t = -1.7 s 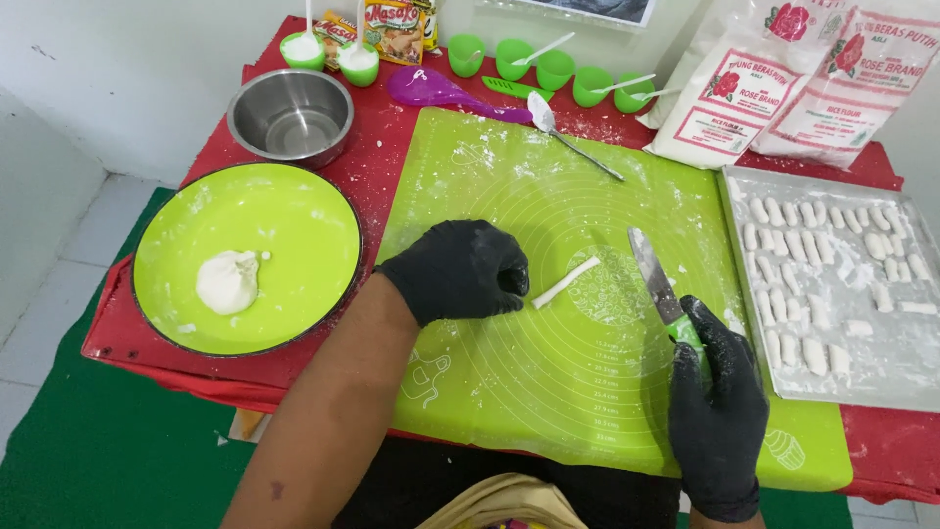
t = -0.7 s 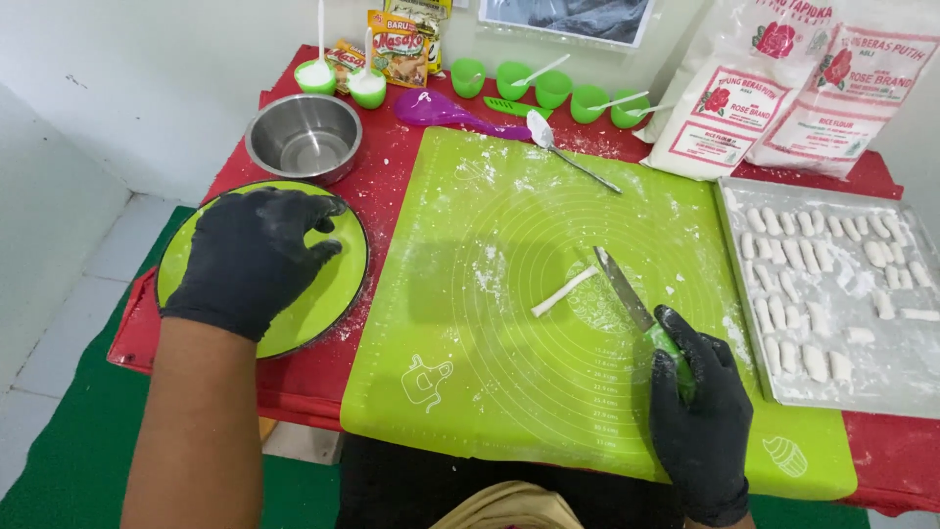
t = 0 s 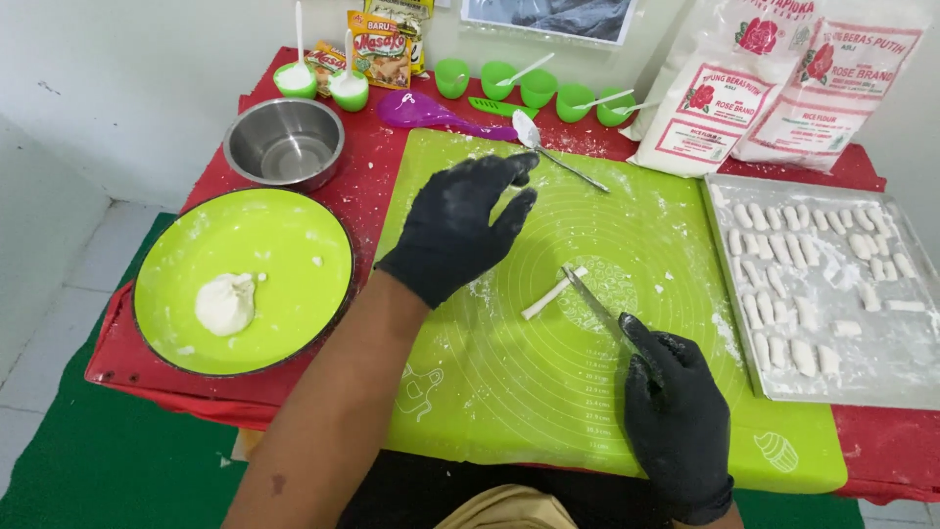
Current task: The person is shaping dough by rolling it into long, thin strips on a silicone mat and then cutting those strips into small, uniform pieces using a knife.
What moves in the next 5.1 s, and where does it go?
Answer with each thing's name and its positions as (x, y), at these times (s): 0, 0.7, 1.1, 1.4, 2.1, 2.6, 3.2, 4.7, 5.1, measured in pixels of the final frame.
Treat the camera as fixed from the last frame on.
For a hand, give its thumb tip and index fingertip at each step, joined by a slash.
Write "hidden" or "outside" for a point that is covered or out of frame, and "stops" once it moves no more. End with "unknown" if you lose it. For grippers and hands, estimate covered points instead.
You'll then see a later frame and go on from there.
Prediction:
knife with green handle: (608, 320) (605, 322) (600, 324) (604, 325) (588, 334) (587, 334) (591, 339) (614, 319) (605, 323)
left hand: (527, 190)/(530, 162) (506, 234)/(507, 187) stops
right hand: (641, 372)/(628, 321) (638, 373)/(625, 324) (634, 374)/(618, 326) (637, 370)/(624, 322) (630, 385)/(613, 339) (627, 387)/(610, 338) (629, 388)/(612, 338) (646, 375)/(634, 322) (640, 374)/(627, 325)

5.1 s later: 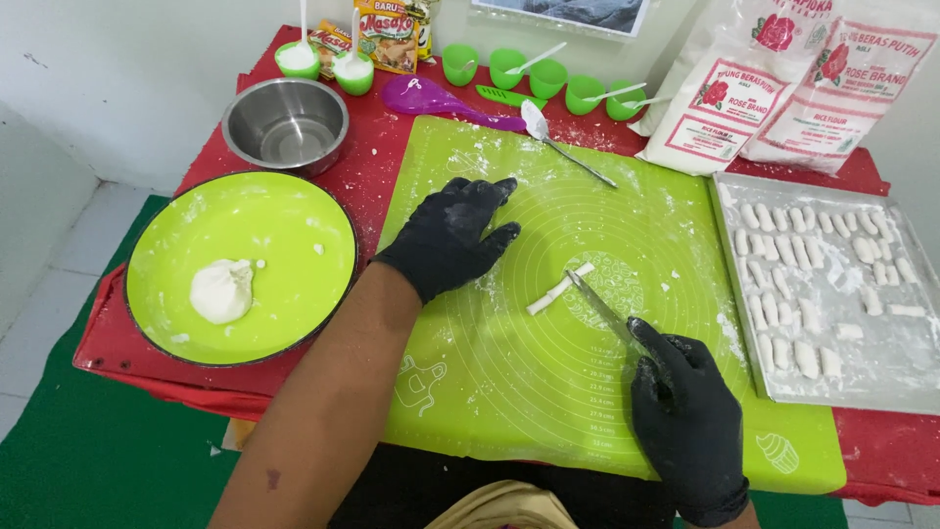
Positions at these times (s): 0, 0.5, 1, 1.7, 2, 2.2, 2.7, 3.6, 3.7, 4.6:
knife with green handle: (613, 320) (612, 322) (611, 323) (613, 322) (612, 325) (601, 339) (599, 341) (601, 340) (613, 328) (502, 146)
left hand: (511, 231)/(511, 181) (514, 231)/(511, 183) (514, 231)/(511, 183) (512, 232)/(511, 185) (512, 232)/(511, 185) (514, 231)/(511, 185) (513, 232)/(512, 184) (513, 231)/(511, 183) (514, 231)/(511, 183) (497, 197)/(481, 198)
right hand: (647, 372)/(636, 323) (645, 378)/(634, 325) (645, 377)/(633, 327) (645, 376)/(635, 326) (646, 377)/(636, 328) (636, 392)/(625, 341) (634, 395)/(622, 343) (636, 393)/(623, 339) (650, 380)/(638, 328) (519, 162)/(515, 129)

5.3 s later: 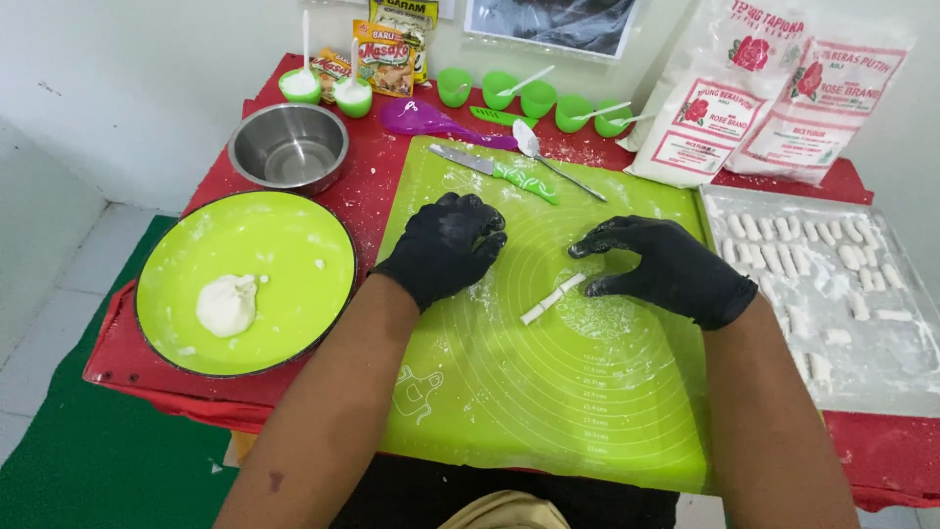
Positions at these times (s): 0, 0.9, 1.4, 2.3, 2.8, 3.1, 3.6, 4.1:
knife with green handle: (495, 169) (495, 169) (492, 169) (651, 315) (639, 321) stops
right hand: (580, 292)/(579, 253) (558, 240)/(561, 206) (513, 186)/(509, 159) (671, 351)/(668, 308) (657, 359)/(660, 317) (654, 357)/(655, 316) stops

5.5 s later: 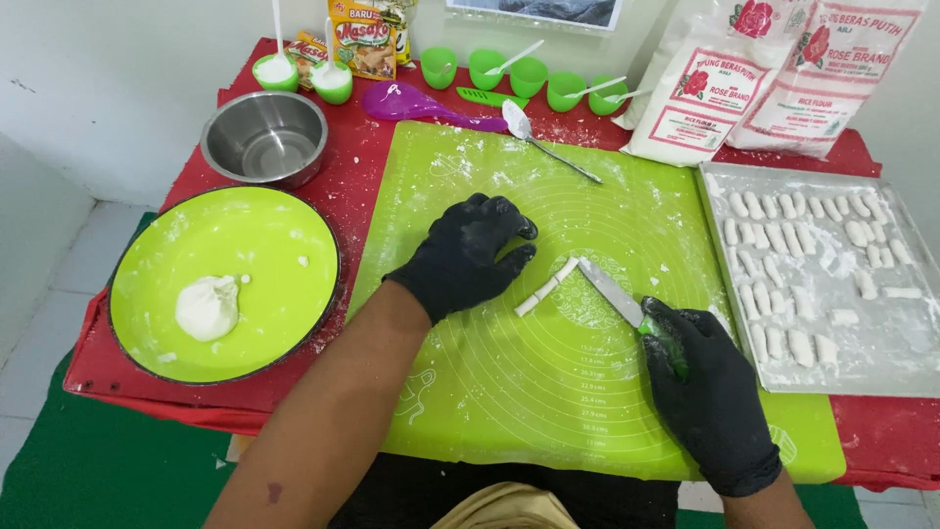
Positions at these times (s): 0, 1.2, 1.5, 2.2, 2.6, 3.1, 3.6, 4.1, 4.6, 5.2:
knife with green handle: (632, 310) (638, 313) (635, 304) (635, 306) (638, 311) (632, 313) (632, 314) (617, 229) (497, 168) (506, 170)
left hand: (526, 248)/(526, 229) (520, 247)/(519, 230) (522, 249)/(521, 231) (561, 266)/(549, 227) (547, 258)/(549, 230) (559, 263)/(551, 228) (558, 262)/(552, 228) (515, 195)/(512, 166) (481, 171)/(477, 138) (493, 193)/(495, 162)
right hand: (653, 346)/(652, 301) (659, 351)/(660, 306) (657, 336)/(655, 294) (664, 340)/(653, 299) (666, 343)/(657, 305) (663, 347)/(652, 306) (661, 343)/(651, 308) (633, 250)/(627, 212) (519, 189)/(510, 161) (559, 276)/(556, 247)

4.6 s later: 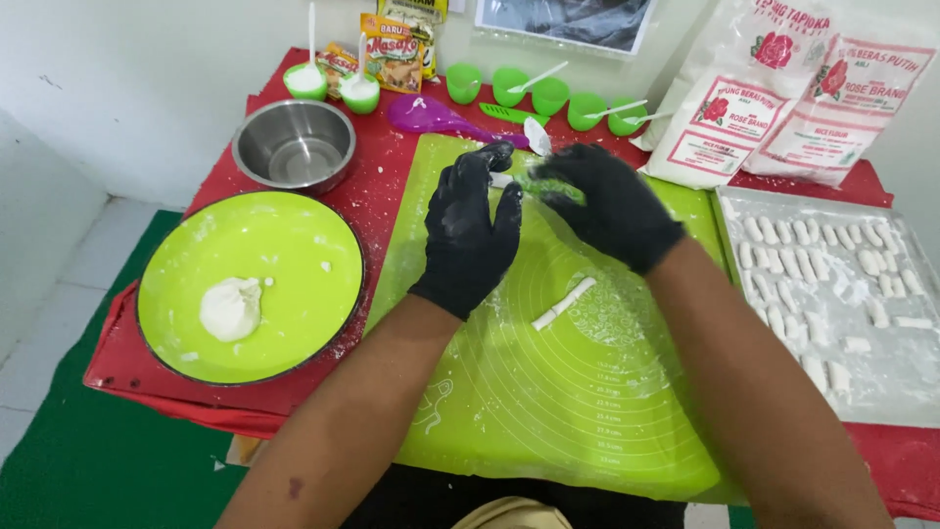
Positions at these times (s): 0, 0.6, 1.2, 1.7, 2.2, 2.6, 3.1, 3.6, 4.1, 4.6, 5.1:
left hand: (508, 187)/(507, 156) (518, 209)/(523, 179) (525, 206)/(530, 174) (525, 206)/(530, 174) (527, 206)/(532, 175) (532, 204)/(537, 173) (529, 206)/(535, 172) (533, 204)/(537, 171) (530, 207)/(533, 174) (526, 207)/(528, 178) (531, 206)/(534, 174)
right hand: (542, 205)/(535, 178) (579, 293)/(577, 264) (574, 283)/(568, 261) (583, 297)/(577, 276) (575, 291)/(578, 264) (579, 282)/(582, 257) (573, 289)/(574, 255) (578, 293)/(569, 269) (575, 294)/(570, 277) (578, 294)/(572, 283) (582, 296)/(582, 273)

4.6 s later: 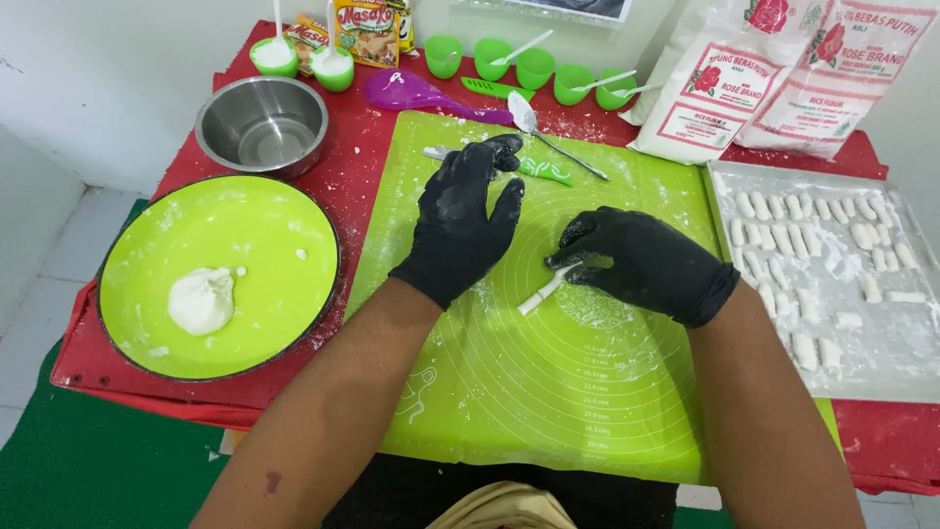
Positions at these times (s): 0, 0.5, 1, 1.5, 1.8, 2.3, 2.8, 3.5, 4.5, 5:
short white dough piece: (567, 269) (567, 268) (569, 269) (569, 266) (564, 257) (564, 262) (590, 216) (776, 161) hidden hidden
left hand: (505, 186)/(506, 155) (511, 184)/(513, 150) (513, 186)/(516, 148) (510, 187)/(511, 156) (514, 188)/(514, 162) (517, 187)/(517, 162) (523, 187)/(523, 161) (531, 205)/(536, 177) (532, 215)/(533, 184) (530, 215)/(533, 186)
right hand: (560, 276)/(555, 264) (565, 277)/(565, 254) (569, 277)/(569, 254) (561, 274)/(563, 251) (559, 268)/(560, 248) (564, 263)/(568, 249) (595, 213)/(586, 202) (785, 187)/(789, 156) (803, 265)/(815, 264) (804, 268)/(814, 264)

